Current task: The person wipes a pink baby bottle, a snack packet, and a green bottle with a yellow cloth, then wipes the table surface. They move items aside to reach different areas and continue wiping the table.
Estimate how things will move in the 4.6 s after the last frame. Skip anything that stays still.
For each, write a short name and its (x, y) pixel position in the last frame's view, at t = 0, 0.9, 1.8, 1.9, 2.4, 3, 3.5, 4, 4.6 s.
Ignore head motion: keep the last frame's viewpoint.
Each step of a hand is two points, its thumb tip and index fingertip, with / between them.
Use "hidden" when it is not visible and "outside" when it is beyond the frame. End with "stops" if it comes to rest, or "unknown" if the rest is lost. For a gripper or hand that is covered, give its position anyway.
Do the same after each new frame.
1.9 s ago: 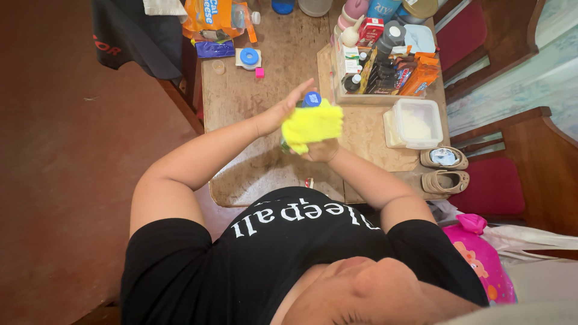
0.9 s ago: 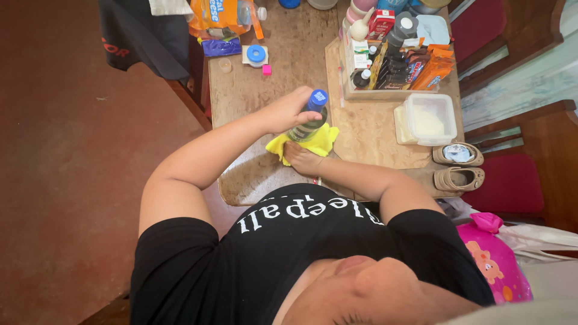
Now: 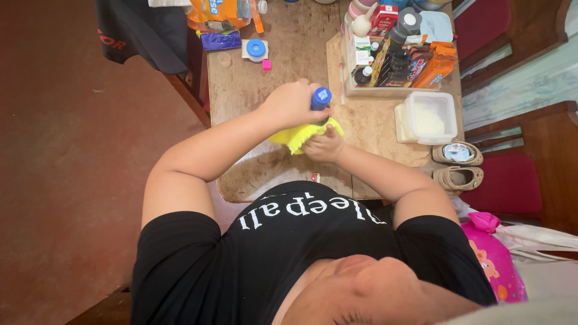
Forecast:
yellow cloth: (303, 135) (314, 148) (321, 135) (314, 148) (323, 142) (319, 150) (322, 137) (324, 137) (330, 127)
green bottle with blue cap: (315, 110) (311, 117) (312, 121) (312, 120) (312, 124) stops
right hand: (305, 144)/(302, 141) (329, 103)/(311, 100) (329, 113)/(312, 109) (318, 113)/(303, 112) (312, 101)/(296, 97) (303, 106)/(291, 96) (322, 103)/(305, 100) (333, 106)/(315, 101) (341, 118)/(321, 107)

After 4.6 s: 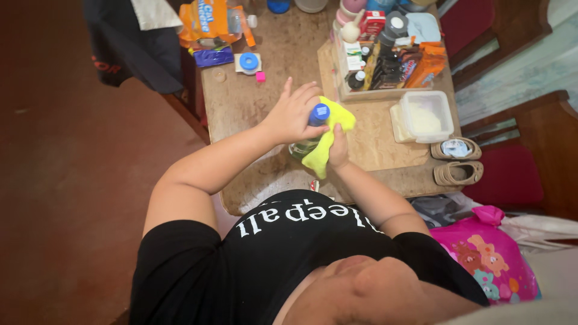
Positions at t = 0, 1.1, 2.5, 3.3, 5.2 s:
yellow cloth: (329, 134) (331, 112) (324, 127) (307, 160) (388, 112)
green bottle with blue cap: (310, 134) (312, 119) (315, 114) (317, 115) (467, 26)
left hand: (326, 131)/(320, 102) (324, 120)/(315, 100) (319, 123)/(312, 100) (302, 163)/(306, 133) (375, 107)/(384, 91)
right hand: (340, 124)/(319, 115) (315, 137)/(316, 112) (306, 140)/(314, 117) (320, 178)/(303, 152) outside

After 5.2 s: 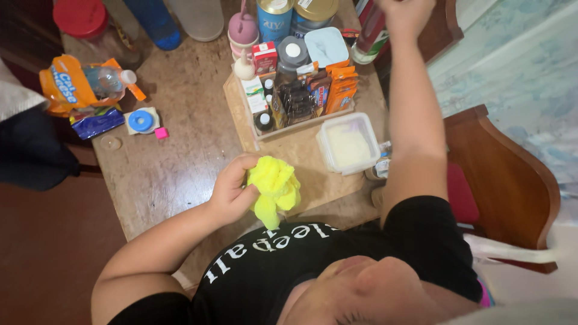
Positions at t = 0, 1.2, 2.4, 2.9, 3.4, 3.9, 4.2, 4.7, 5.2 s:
yellow cloth: (273, 187) (265, 180) (253, 194) (256, 187) (258, 185) (255, 169) (283, 170) (241, 182) (243, 144)
green bottle with blue cap: (371, 38) (349, 30) (357, 30) (351, 24) (350, 16) (339, 45) hidden hidden hidden
left hand: (258, 182)/(263, 164) (250, 178)/(254, 160) (241, 192)/(242, 173) (243, 184)/(242, 166) (246, 182)/(245, 165) (251, 175)/(242, 162) (225, 197)/(220, 169) (151, 206)/(149, 184) (150, 195)/(148, 175)
right hand: outside (343, 10)/outside (352, 6)/outside outside (354, 11)/outside (270, 191)/(262, 147) (273, 169)/(283, 144) (232, 200)/(229, 182) (226, 150)/(235, 141)

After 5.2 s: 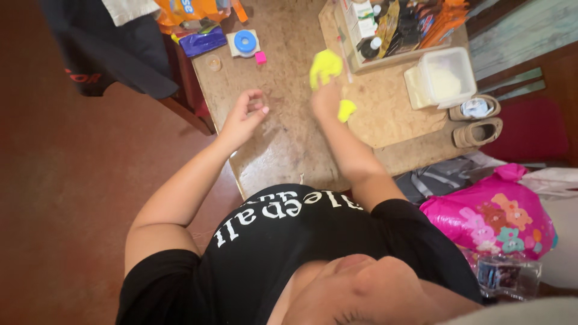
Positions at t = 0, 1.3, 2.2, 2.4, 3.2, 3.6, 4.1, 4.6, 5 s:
yellow cloth: (330, 79) (295, 119) stops
blue tape roll on a small notepad: (244, 42) (241, 44) (276, 44) (294, 58) (343, 99) (368, 116) (395, 128) (469, 240) outside
small pink cube: (261, 58) (261, 58) (261, 58) (261, 58) (293, 64) (334, 61) (342, 60) stops
small clear round cap: (213, 64) (213, 64) (243, 63) (250, 63) hidden hidden hidden hidden hidden
left hand: (266, 112)/(260, 94) (215, 66)/(205, 53) (233, 73)/(232, 55) (253, 71)/(250, 49) (293, 65)/(295, 55) (335, 61)/(338, 40) (346, 67)/(350, 36) (374, 140)/(393, 119) (391, 208)/(420, 198)
right hand: (316, 84)/(323, 75) (252, 66)/(240, 27) (279, 65)/(271, 30) (296, 77)/(289, 43) (339, 117)/(338, 85) (364, 133)/(364, 101) (384, 145)/(393, 113) (443, 243)/(483, 230) outside

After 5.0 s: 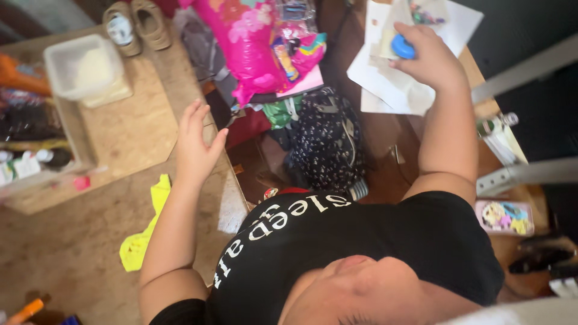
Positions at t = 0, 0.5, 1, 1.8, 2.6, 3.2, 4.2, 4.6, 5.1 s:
blue tape roll on a small notepad: (399, 45) (410, 80) (424, 72) (433, 63) (433, 63) (433, 63) hidden hidden hidden
white paper sheets: (402, 68) (402, 68) (402, 68) (403, 73) (407, 69) (382, 101) hidden hidden hidden
translucent pen holder with pens: (417, 18) (417, 18) (417, 18) (396, 40) (404, 34) (404, 34) hidden hidden hidden
left hand: (225, 132)/(207, 107) (335, 70)/(329, 61) (373, 90)/(369, 91) (384, 96)/(377, 85) (378, 77)/(365, 55) (194, 193)/(176, 176) outside outside outside
right hand: (392, 67)/(396, 28) (404, 97)/(407, 68) (422, 90)/(420, 59) (424, 45)/(420, 45) (468, 22)/(472, 7) (223, 167)/(203, 134) (158, 259)/(112, 249) (120, 293)/(72, 279) (89, 305)/(41, 294)

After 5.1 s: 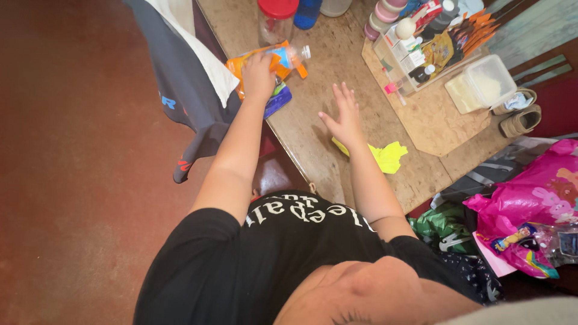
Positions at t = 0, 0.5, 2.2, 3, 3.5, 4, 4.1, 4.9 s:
orange Cal Cheese snack packet: (255, 67) (258, 70) (282, 67) stops
clear jar with red lid: (276, 16) (276, 16) (354, 73) stops
blue water bottle: (307, 13) (307, 13) (307, 13) (307, 13) (307, 13) (307, 13) outside hidden
translucent plastic pitcher: (335, 7) (335, 7) (335, 7) outside outside outside outside hidden
left hand: (274, 74)/(272, 55) (288, 85)/(271, 47) (302, 1)/outside outside outside outside outside unknown
right hand: (320, 116)/(335, 85) (272, 41)/outside (363, 77)/(374, 56) outside unknown

